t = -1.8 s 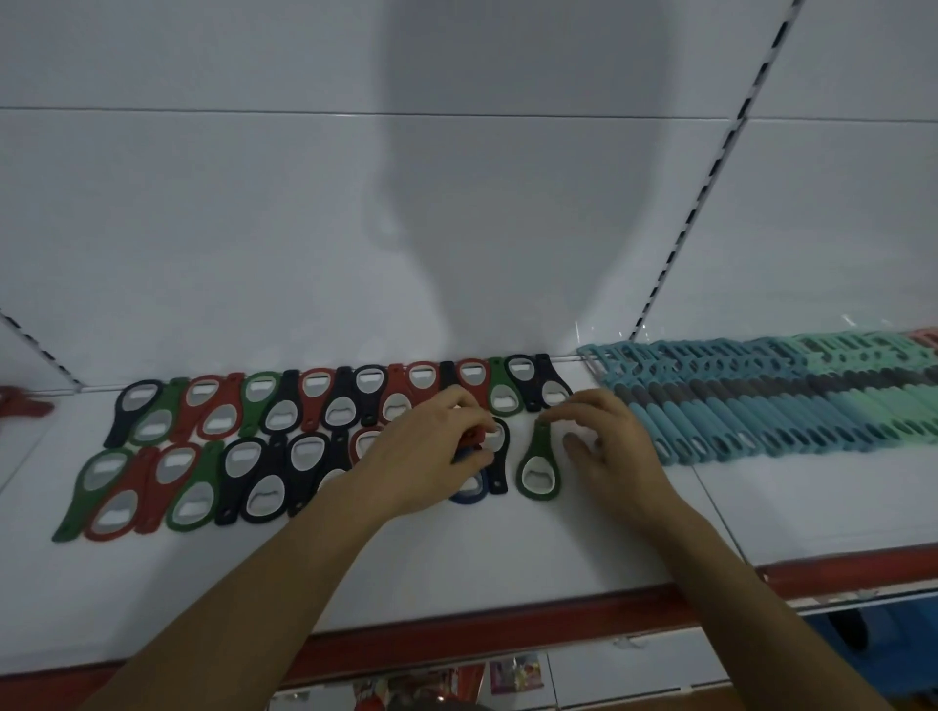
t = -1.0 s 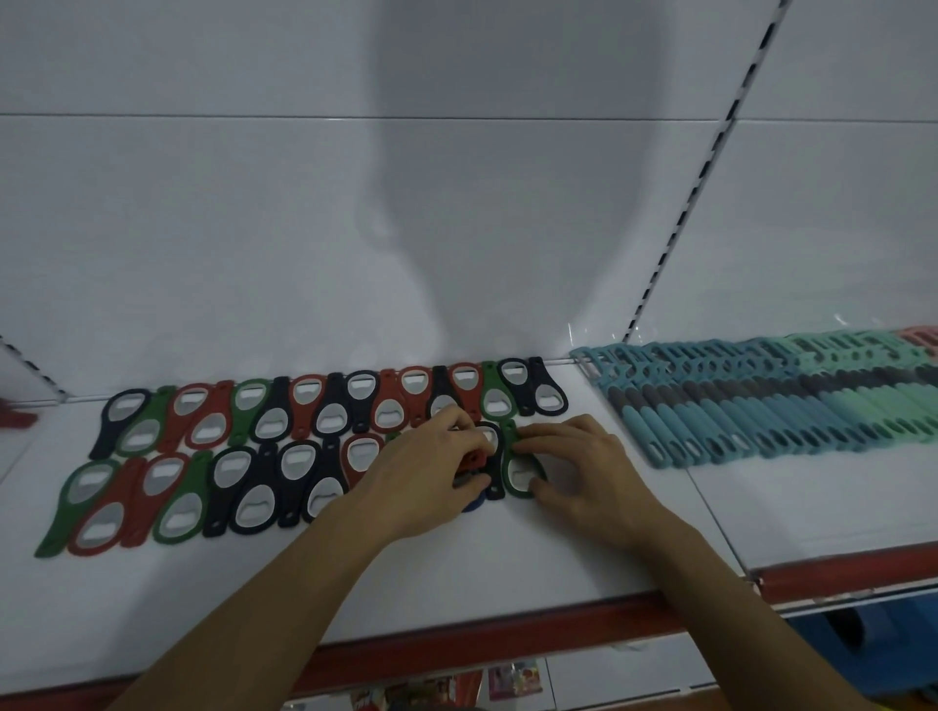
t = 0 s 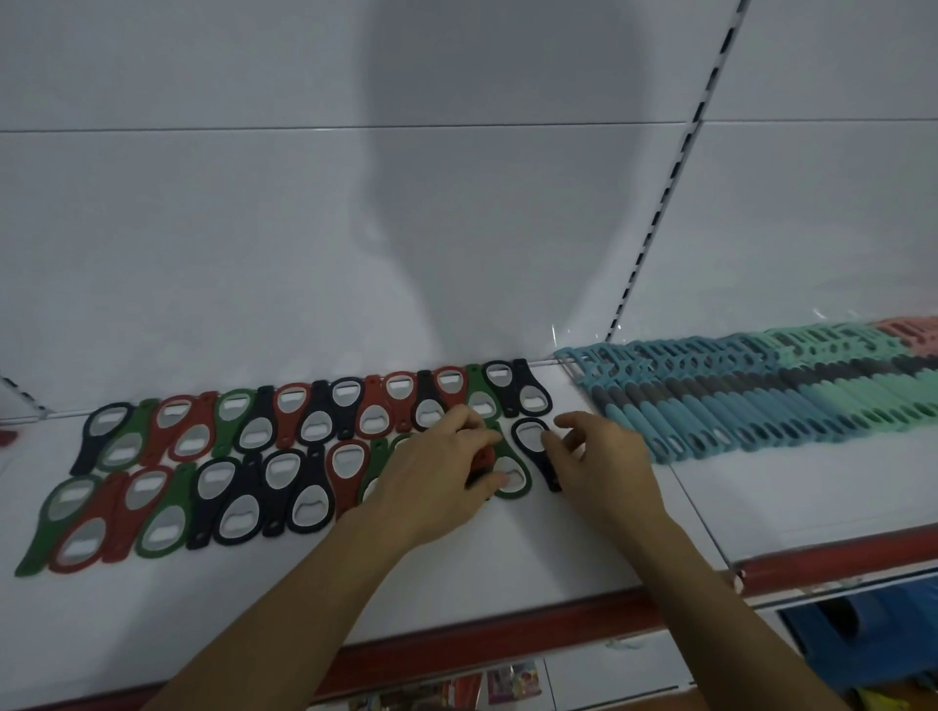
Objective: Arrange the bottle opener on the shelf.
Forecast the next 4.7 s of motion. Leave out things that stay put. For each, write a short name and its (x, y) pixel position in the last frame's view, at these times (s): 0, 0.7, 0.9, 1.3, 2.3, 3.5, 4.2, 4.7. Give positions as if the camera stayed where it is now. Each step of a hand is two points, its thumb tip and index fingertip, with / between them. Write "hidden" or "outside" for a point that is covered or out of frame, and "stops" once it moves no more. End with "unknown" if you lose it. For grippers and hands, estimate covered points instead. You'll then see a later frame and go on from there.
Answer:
red bottle opener: (482, 459) (484, 463) (499, 447) (532, 412) (560, 456) hidden hidden hidden
left hand: (511, 469)/(500, 427) (502, 471)/(502, 434) (497, 416)/(507, 416) (529, 387)/(522, 358) (543, 474)/(539, 442) outside outside outside
right hand: (547, 436)/(556, 417) (543, 465)/(529, 444) (538, 453)/(531, 431) (546, 414)/(534, 393) (570, 452)/(563, 434) (159, 436)/(152, 406) outside outside

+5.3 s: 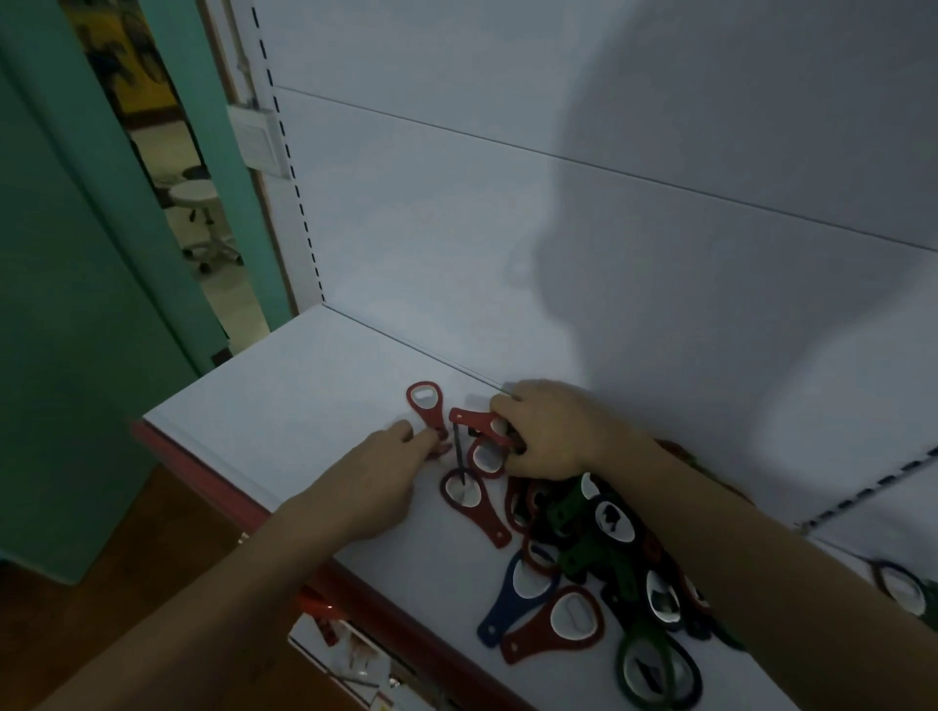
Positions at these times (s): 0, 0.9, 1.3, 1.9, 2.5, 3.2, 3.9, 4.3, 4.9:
black bottle opener: hidden (537, 337) (568, 318) (757, 283) (769, 432) hidden hidden hidden hidden
red bottle opener: hidden (569, 298) (617, 297) (821, 293) (789, 426) (739, 460) outside outside outside
green bottle opener: hidden hidden hidden hidden (647, 540) hidden hidden outside outside
blue bottle opener: (443, 496) (521, 442) (546, 461) (627, 536) (761, 620) hidden hidden hidden hidden
left hand: (420, 467)/(444, 435) (510, 355)/(561, 380) (548, 376)/(594, 400) (617, 450)/(633, 450) (676, 495)/(690, 486) (717, 402)/(715, 415) outside outside outside
right hand: (498, 460)/(508, 427) (537, 341)/(532, 327) (563, 318)/(571, 281) (712, 292)/(716, 283) (710, 423)/(723, 419) (718, 481)/(737, 482) outside outside outside

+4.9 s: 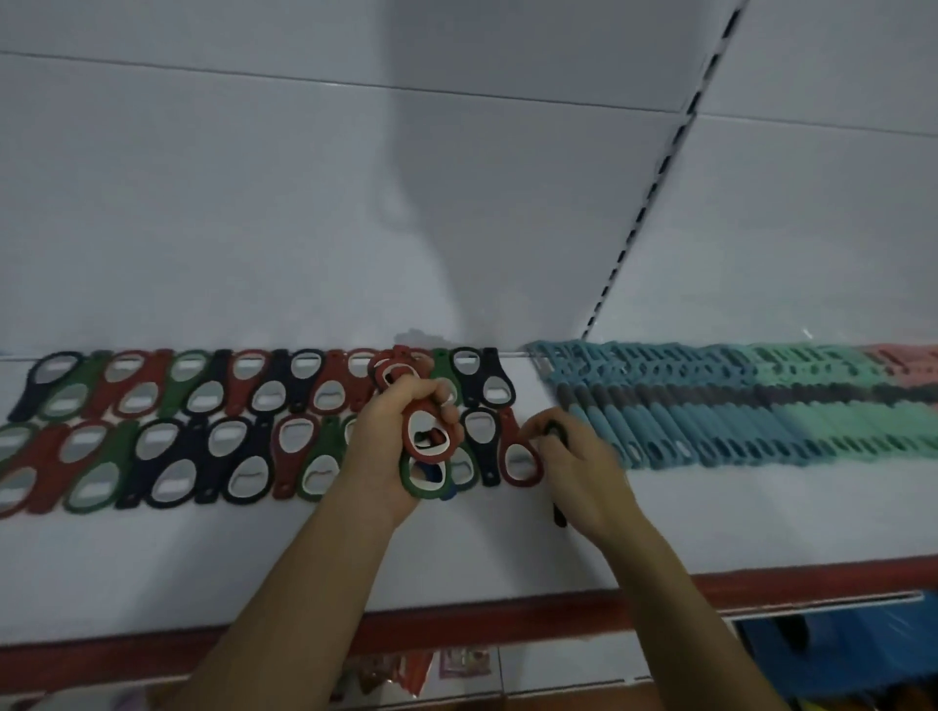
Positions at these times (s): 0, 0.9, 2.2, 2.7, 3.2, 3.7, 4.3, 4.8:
black bottle opener: (557, 469) (314, 429) outside stops
red bottle opener: (429, 431) (203, 448) outside outside outside outside stops
green bottle opener: (425, 475) (205, 495) outside outside outside outside hidden hidden
left hand: (447, 385)/(447, 387) (222, 393)/(223, 396) outside outside outside outside outside outside
right hand: (547, 435)/(524, 442) (305, 405)/(295, 416) outside outside/(4, 548) outside outside (41, 506)/(50, 494) outside

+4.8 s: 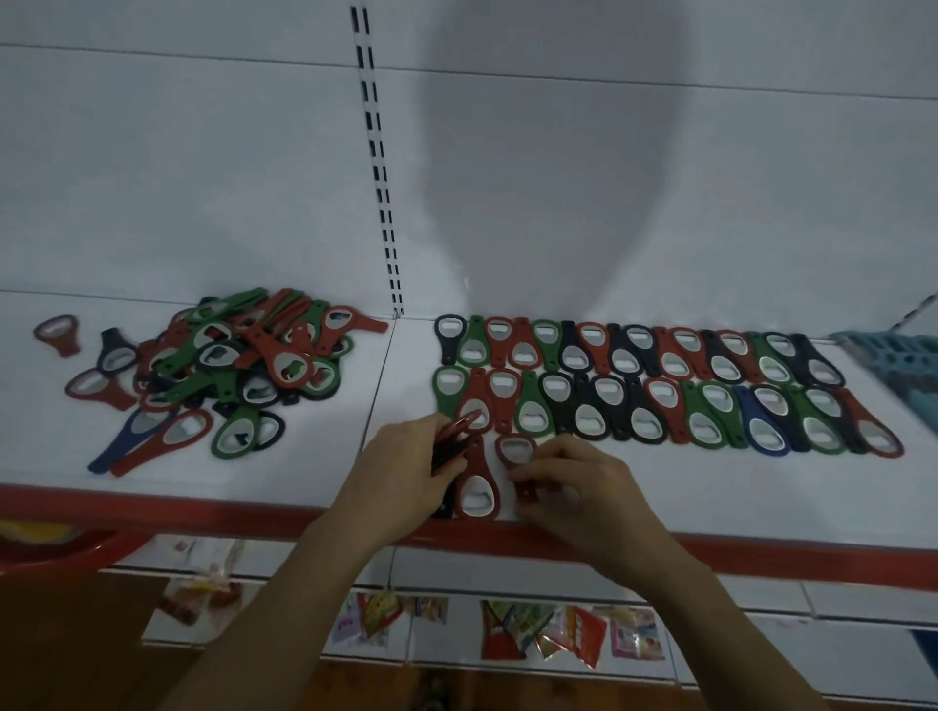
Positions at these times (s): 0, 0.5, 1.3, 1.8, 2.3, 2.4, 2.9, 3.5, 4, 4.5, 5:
red bottle opener: (517, 463) (506, 472) (517, 489) stops
red bottle opener: (459, 430) (463, 450) (486, 423) (549, 486) (539, 484) (539, 485) (544, 494) stops
red bottle opener: hidden hidden hidden hidden hidden hidden (548, 430) (595, 453) (592, 476) (572, 477) (583, 489)
black bottle opener: hidden hidden hidden hidden hidden hidden hidden (515, 413) (530, 450) (525, 454) (559, 427)
left hand: (466, 455)/(459, 437) (473, 479)/(458, 455) (504, 450)/(497, 427) (516, 490)/(512, 441) (516, 488)/(511, 447) (517, 481)/(508, 455) (576, 454)/(559, 455) (536, 441)/(529, 435) (551, 485)/(538, 446) (550, 489)/(537, 455) (582, 452)/(575, 463)
right hand: (522, 506)/(511, 473) (520, 486)/(506, 466) (574, 435)/(569, 424) (560, 486)/(554, 467) (541, 487)/(544, 465) (541, 482)/(546, 460) (567, 417)/(563, 409) (633, 440)/(625, 445) (594, 457)/(582, 437) (581, 473)/(574, 458) (580, 424)/(580, 404)

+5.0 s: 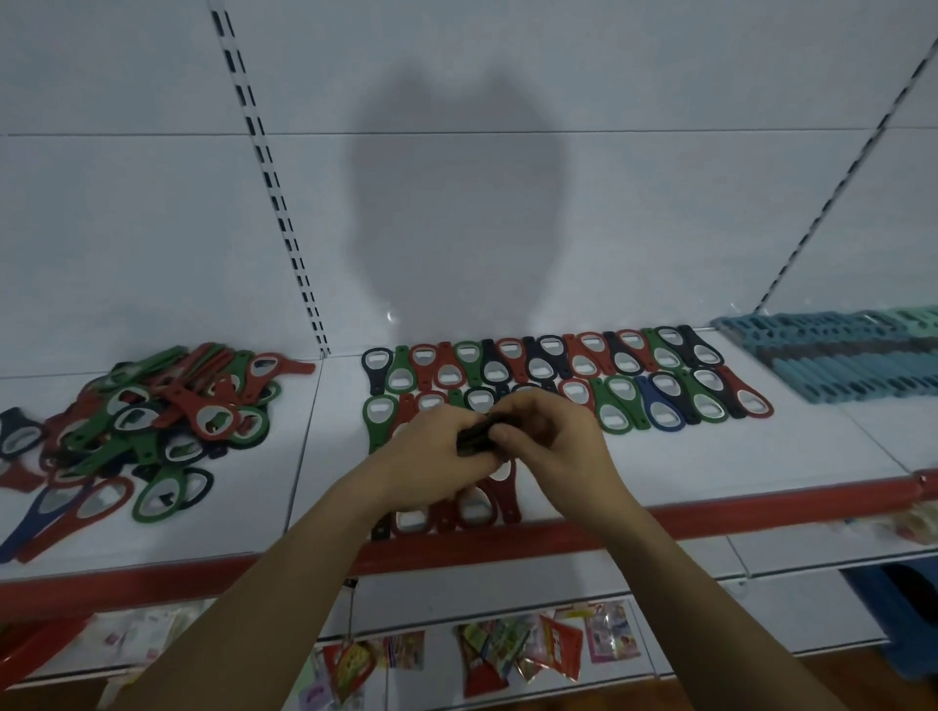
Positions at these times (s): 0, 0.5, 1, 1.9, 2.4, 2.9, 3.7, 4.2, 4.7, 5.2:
black bottle opener: (479, 434) (547, 438) (541, 486) (548, 485) (548, 496) stops
green bottle opener: hidden hidden hidden hidden (575, 422) (607, 431) (567, 469) (559, 471) (570, 474) (570, 474)
black bottle opener: hidden hidden hidden hidden (487, 403) (522, 437) (524, 450) (523, 455) (583, 406) (592, 479)
left hand: (501, 453)/(495, 464) (498, 443)/(492, 445) (511, 489)/(503, 449) (507, 403)/(512, 405) (475, 363)/(505, 360) (550, 466)/(535, 437) (544, 477)/(528, 454) (546, 476)/(530, 455) (567, 440)/(562, 439) (573, 487)/(563, 449)
right hand: (495, 428)/(492, 410) (572, 417)/(568, 415) (529, 439)/(531, 432) (545, 455)/(547, 446) (568, 430)/(582, 438) (609, 429)/(597, 412) (568, 481)/(561, 454) (552, 482)/(554, 456) (627, 376)/(619, 389) (590, 438)/(590, 432)

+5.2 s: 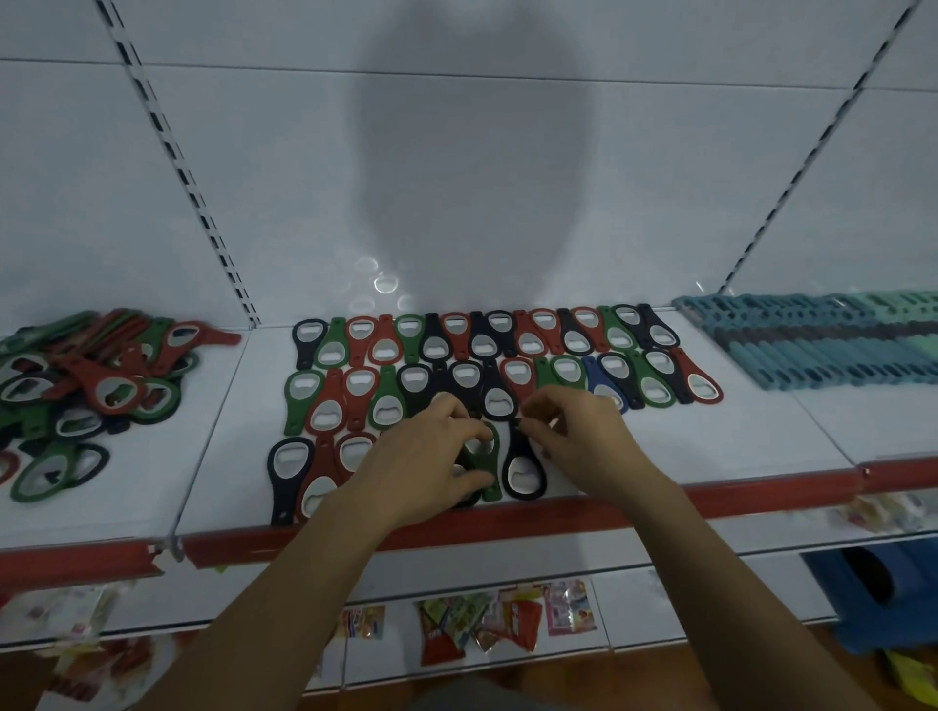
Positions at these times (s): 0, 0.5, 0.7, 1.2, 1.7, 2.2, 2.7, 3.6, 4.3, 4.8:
blue bottle opener: hidden hidden (479, 409) (555, 445) (545, 451) (547, 452) hidden hidden hidden hidden
bunch of red and green bottle openers: hidden hidden hidden hidden hidden hidden hidden (90, 328) (43, 308) outside
left hand: (495, 474)/(491, 433) (487, 422)/(497, 415) (457, 346)/(491, 325) (530, 474)/(528, 435) (530, 478)/(525, 437) (529, 473)/(528, 434) (163, 427)/(158, 379) (90, 339)/(73, 338) (63, 325)/(57, 306) outside
right hand: (520, 422)/(522, 416) (519, 449)/(509, 422) (509, 413)/(504, 395) (566, 456)/(568, 422) (576, 456)/(558, 442) (577, 431)/(565, 434) (295, 378)/(292, 349) (125, 342)/(138, 327) (110, 333)/(116, 318) (53, 284)/(62, 275)

